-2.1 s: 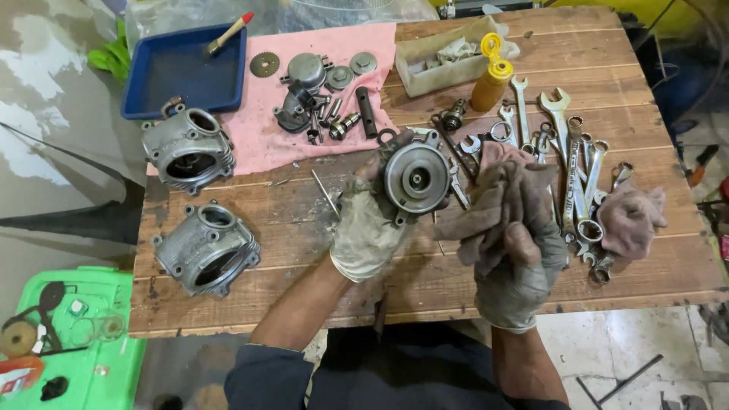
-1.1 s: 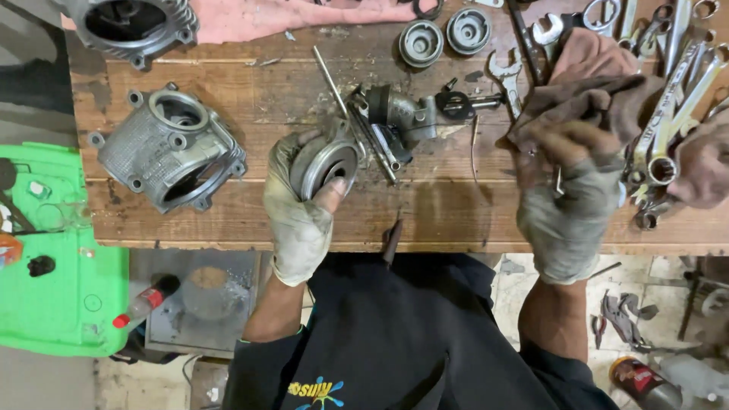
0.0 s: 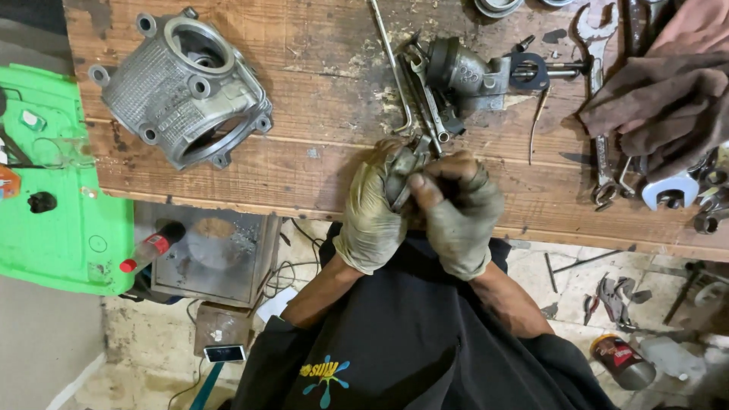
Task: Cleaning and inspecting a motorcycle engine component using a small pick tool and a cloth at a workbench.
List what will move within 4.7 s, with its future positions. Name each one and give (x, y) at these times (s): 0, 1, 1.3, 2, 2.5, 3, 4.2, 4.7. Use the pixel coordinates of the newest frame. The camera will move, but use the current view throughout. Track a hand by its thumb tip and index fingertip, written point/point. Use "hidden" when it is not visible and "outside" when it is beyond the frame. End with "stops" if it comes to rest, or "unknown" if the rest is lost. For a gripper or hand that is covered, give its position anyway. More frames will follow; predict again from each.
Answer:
round metal engine cover: (404, 173) (402, 172) (413, 187) (408, 174) (404, 174) (402, 189) (397, 187) (400, 181)
small folded dark sandpaper strip: hidden hidden (445, 158) (438, 159) (433, 160) (430, 176) (418, 168) hidden
left hand: (408, 195)/(401, 137) (418, 181)/(403, 147) (432, 187)/(414, 153) (421, 175)/(417, 142) (407, 181)/(386, 145) (405, 175)/(393, 155) (396, 169)/(382, 154) (425, 195)/(413, 169)
right hand: (407, 182)/(418, 181) (403, 184)/(415, 175) (459, 160)/(461, 154) (422, 205)/(410, 185) (450, 164)/(431, 170) (436, 184)/(442, 177) (423, 180)/(425, 172) (402, 198)/(395, 184)

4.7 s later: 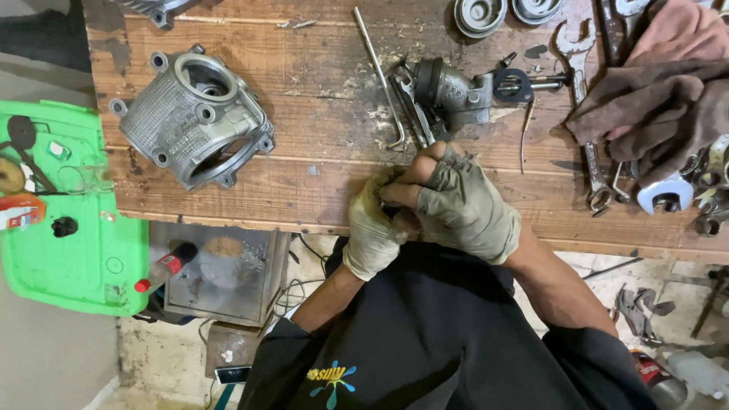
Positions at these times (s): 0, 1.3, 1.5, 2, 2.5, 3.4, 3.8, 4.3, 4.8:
round metal engine cover: (393, 191) (390, 197) (403, 199) (415, 193) (407, 184) (400, 191) (403, 196) (420, 193) (414, 191)
small folded dark sandpaper strip: hidden hidden hidden (447, 174) (412, 163) hidden hidden hidden hidden
left hand: (418, 204)/(405, 179) (398, 180)/(413, 181) (432, 200)/(420, 182) (425, 205)/(406, 173) (447, 203)/(427, 160) (452, 199)/(423, 164) (454, 202)/(423, 168) (441, 205)/(409, 170) (426, 202)/(425, 168)
right hand: (392, 205)/(384, 192) (401, 219)/(389, 204) (423, 204)/(413, 193) (444, 185)/(453, 178) (436, 176)/(428, 164) (433, 205)/(405, 201) (445, 194)/(421, 192) (460, 181)/(449, 183) (438, 199)/(421, 198)

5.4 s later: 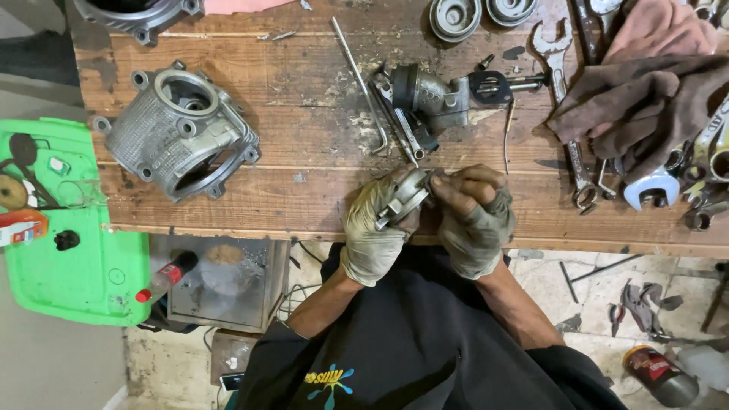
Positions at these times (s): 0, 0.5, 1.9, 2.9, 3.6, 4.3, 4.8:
round metal engine cover: (404, 197) (405, 195) (384, 186) (383, 193) (387, 191) (420, 194) (427, 195)
dirty brown cloth: (636, 108) (636, 108) (636, 108) (636, 108) (636, 108) (720, 121) (464, 156)
small folded dark sandpaper strip: (434, 174) hidden (422, 176) (412, 174) (500, 162) (559, 212) (559, 212)
left hand: (416, 204)/(406, 170) (421, 203)/(401, 169) (407, 182)/(378, 159) (418, 199)/(390, 172) (335, 181)/(377, 141) (372, 170)/(415, 122) (393, 185)/(413, 127)
right hand: (447, 192)/(421, 189) (433, 208)/(405, 204) (415, 181)/(425, 179) (415, 195)/(403, 186) (512, 163)/(505, 157) outside/(670, 107) (461, 180)/(463, 170)

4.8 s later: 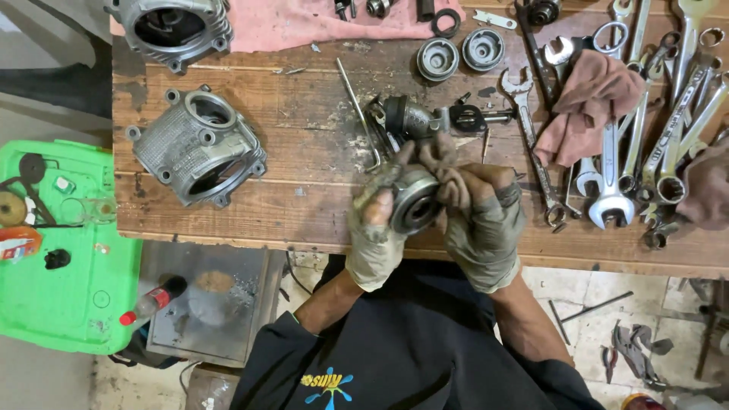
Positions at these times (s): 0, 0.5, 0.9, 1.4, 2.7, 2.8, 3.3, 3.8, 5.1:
round metal engine cover: (415, 202) (389, 186) (406, 204) (392, 178) (419, 214) (418, 209) (416, 208) (415, 185) (391, 177)
dirty brown cloth: (447, 173) (407, 168) (407, 158) (420, 178) (440, 183) (439, 184) (438, 170) (460, 197) (420, 163)
left hand: (386, 189)/(404, 146) (350, 187)/(383, 141) (349, 180)/(389, 140) (366, 189)/(381, 141) (402, 173)/(398, 183) (393, 167)/(395, 177) (387, 160)/(409, 158) (378, 157)/(384, 152) (362, 170)/(392, 145)
right hand: (444, 190)/(445, 182) (397, 223)/(393, 208) (432, 175)/(427, 166) (406, 224)/(399, 214) (471, 213)/(449, 210) (484, 211)/(461, 220) (450, 187)/(424, 171) (430, 195)/(454, 165) (405, 198)/(399, 178)

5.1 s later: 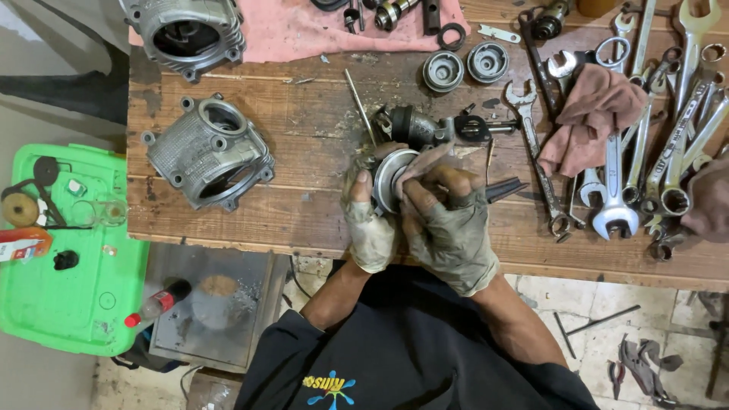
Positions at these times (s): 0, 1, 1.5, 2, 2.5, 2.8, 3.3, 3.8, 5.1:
round metal engine cover: (395, 181) (400, 190) (405, 195) (409, 203) (402, 210) (389, 183) (378, 178) (387, 176) (412, 200)
dirty brown cloth: (424, 169) (419, 223) (431, 195) (429, 196) (433, 162) (439, 176) (442, 219) stops
yellow flip-cap oil bottle: (596, 7) (596, 7) (596, 7) (596, 7) (596, 7) (596, 7) (596, 7) outside outside
left hand: (366, 174)/(397, 150) (369, 174)/(399, 160) (372, 176)/(398, 161) (377, 181)/(401, 168) (385, 172)/(404, 169) (350, 164)/(372, 149) (336, 160)/(364, 145) (347, 162)/(387, 141) (366, 167)/(417, 155)
right hand: (409, 202)/(403, 183) (424, 229)/(412, 214) (422, 225)/(413, 216) (432, 189)/(426, 184) (418, 195)/(403, 188) (432, 210)/(424, 193) (699, 3)/outside outside (458, 205)/(427, 180)

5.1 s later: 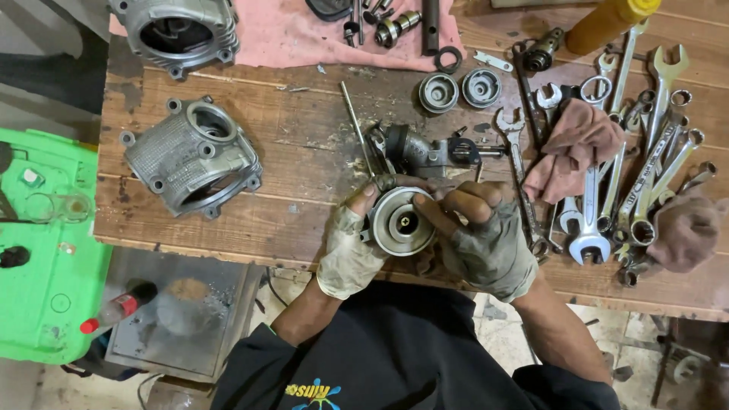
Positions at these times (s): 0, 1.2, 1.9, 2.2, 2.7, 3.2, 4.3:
left hand: (359, 186)/(409, 176) (362, 200)/(406, 177) (360, 201)/(406, 174) (352, 198)/(395, 168) stops
right hand: (448, 229)/(420, 204) (438, 248)/(427, 206) (443, 245)/(421, 206) (437, 252)/(421, 221) (399, 270)/(408, 237) (404, 244)/(396, 208) (411, 256)/(391, 211)

